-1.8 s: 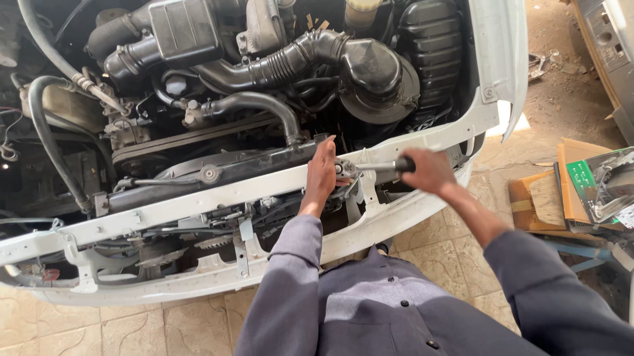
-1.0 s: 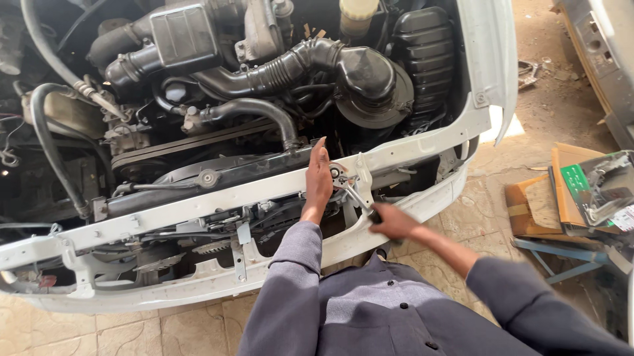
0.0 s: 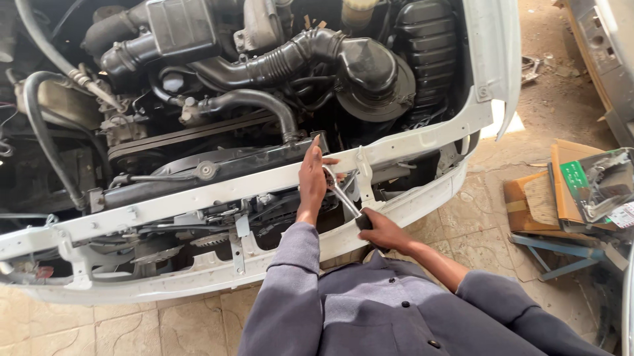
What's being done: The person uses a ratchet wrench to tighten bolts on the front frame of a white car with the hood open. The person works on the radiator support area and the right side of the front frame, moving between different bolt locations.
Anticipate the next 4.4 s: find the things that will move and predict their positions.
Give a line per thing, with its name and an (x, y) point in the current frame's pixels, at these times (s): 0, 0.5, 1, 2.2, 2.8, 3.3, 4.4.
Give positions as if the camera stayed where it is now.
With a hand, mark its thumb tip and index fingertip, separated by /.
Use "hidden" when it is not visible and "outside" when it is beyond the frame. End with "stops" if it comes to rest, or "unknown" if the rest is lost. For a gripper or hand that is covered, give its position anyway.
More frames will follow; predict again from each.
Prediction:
ratchet wrench with black grip: (352, 208) (375, 192) (388, 192) (380, 197) (378, 199) (375, 194) (370, 190)
left hand: (316, 147)/(317, 137) (327, 134)/(325, 117) (332, 166)/(321, 160) (326, 162)/(330, 164) (325, 164)/(330, 164) (320, 155)/(319, 156) (323, 149)/(338, 156)
right hand: (357, 235)/(361, 221) (370, 213)/(377, 215) (386, 214)/(389, 213) (382, 217)/(388, 216) (384, 217)/(388, 214) (380, 213)/(383, 213) (379, 205)/(380, 199)

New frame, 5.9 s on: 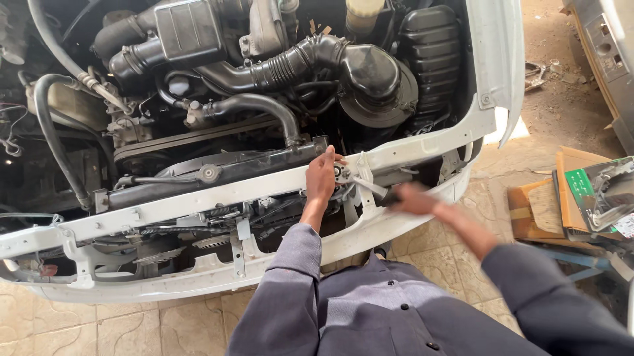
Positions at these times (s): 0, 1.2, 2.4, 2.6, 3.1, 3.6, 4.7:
ratchet wrench with black grip: (374, 189) (355, 210) (373, 189) (371, 192) (363, 208) (371, 181) (371, 173)
left hand: (330, 145)/(342, 157) (331, 143)/(337, 147) (326, 143)/(338, 144) (333, 144)/(340, 144) (343, 144)/(348, 154) (307, 127)/(317, 127) (323, 158)/(333, 152)
right hand: (382, 210)/(384, 194) (361, 239)/(368, 227) (387, 207)/(394, 197) (379, 212)/(387, 208) (360, 228)/(367, 229) (381, 202)/(390, 200) (390, 191)/(394, 181)

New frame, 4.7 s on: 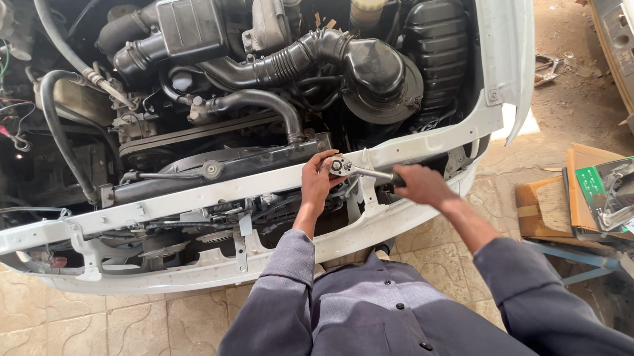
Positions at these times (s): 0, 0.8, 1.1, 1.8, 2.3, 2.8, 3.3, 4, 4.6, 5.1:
ratchet wrench with black grip: (376, 174) (379, 158) (375, 195) (379, 188) (378, 154) (380, 172) (379, 169) (373, 184) (367, 198) (366, 200)
left hand: (329, 158)/(338, 152) (331, 157)/(345, 156) (341, 155)/(348, 157) (340, 156)/(351, 158) (332, 158)/(346, 155) (334, 157)/(348, 159) (331, 154)/(347, 158) (323, 156)/(339, 162) (334, 151)/(344, 163) (336, 151)/(344, 165)
right hand: (396, 192)/(400, 182) (403, 164)/(403, 156) (386, 214)/(391, 208) (391, 204)/(394, 196) (401, 148)/(400, 143) (395, 181)/(393, 172) (394, 176)/(394, 170) (384, 198)/(386, 193) (372, 212)/(377, 207) (369, 215)/(376, 211)

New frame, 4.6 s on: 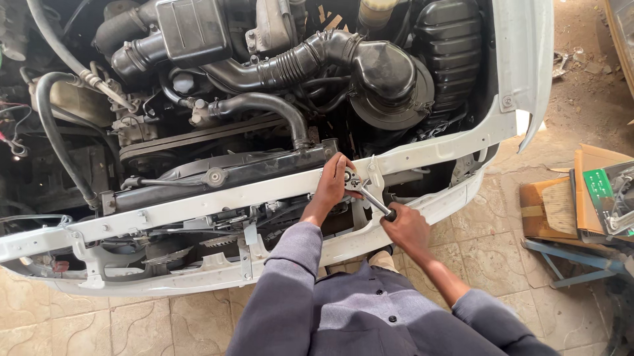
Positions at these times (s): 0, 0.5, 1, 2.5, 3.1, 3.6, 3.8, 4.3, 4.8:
ratchet wrench with black grip: (376, 204) (376, 205) (385, 167) (387, 180) (385, 180) (384, 182) (384, 185) (383, 187) (383, 195)
right hand: (382, 218)/(387, 212) (378, 221)/(385, 216) (401, 172)/(402, 163) (389, 187)/(406, 180) (394, 185)/(406, 181) (394, 186)/(404, 185) (394, 190)/(403, 188) (392, 198)/(401, 194) (391, 200)/(399, 196)

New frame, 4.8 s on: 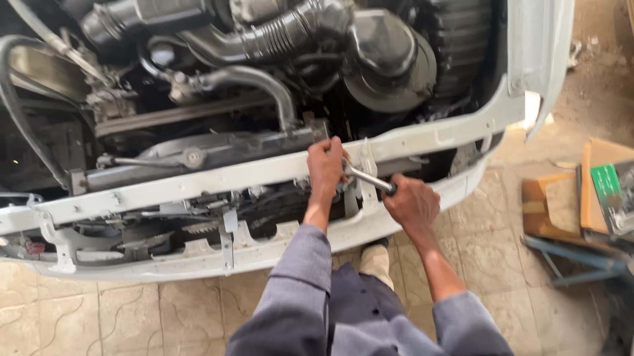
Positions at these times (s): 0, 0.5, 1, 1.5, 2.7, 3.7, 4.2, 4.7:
ratchet wrench with black grip: (376, 182) (377, 179) (375, 184) (381, 185) (437, 236) (467, 229) (457, 242) (439, 243)
left hand: (336, 133)/(346, 152) (337, 135)/(348, 152) (339, 138)/(348, 154) (341, 141)/(353, 159) (335, 154)/(329, 155) (324, 185)/(313, 176) (342, 204)/(331, 172) (345, 192)/(323, 155)
right hand: (385, 188)/(394, 184) (384, 189)/(393, 188) (385, 190)/(395, 186) (386, 194)/(397, 194) (447, 243)/(458, 244) (477, 240)/(489, 239) (467, 250)/(481, 249) (449, 256)/(464, 255)

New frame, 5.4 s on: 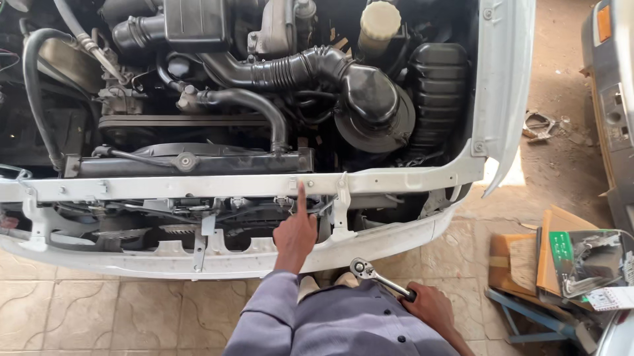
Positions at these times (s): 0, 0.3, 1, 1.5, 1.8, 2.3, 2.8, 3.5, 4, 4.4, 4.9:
ratchet wrench with black grip: (393, 286) (398, 286) (398, 285) (401, 277) (406, 277) (425, 258) (473, 223) (488, 196) stops
left hand: (315, 216)/(298, 183) (317, 222)/(306, 188) (302, 217)/(297, 209) (299, 230)/(295, 235) (302, 222)/(302, 218) (337, 210)/(341, 208) (385, 209)/(390, 207) (412, 189)/(416, 189) (436, 216)/(435, 215) (424, 207)/(427, 208) (419, 206)/(424, 208)
right hand: (402, 298)/(413, 298) (402, 299)/(415, 300) (400, 301)/(414, 307) (400, 291)/(414, 298) (407, 289)/(419, 292) (430, 271)/(442, 275) (473, 237)/(475, 246) (483, 205)/(479, 216) (476, 199)/(466, 214) stops

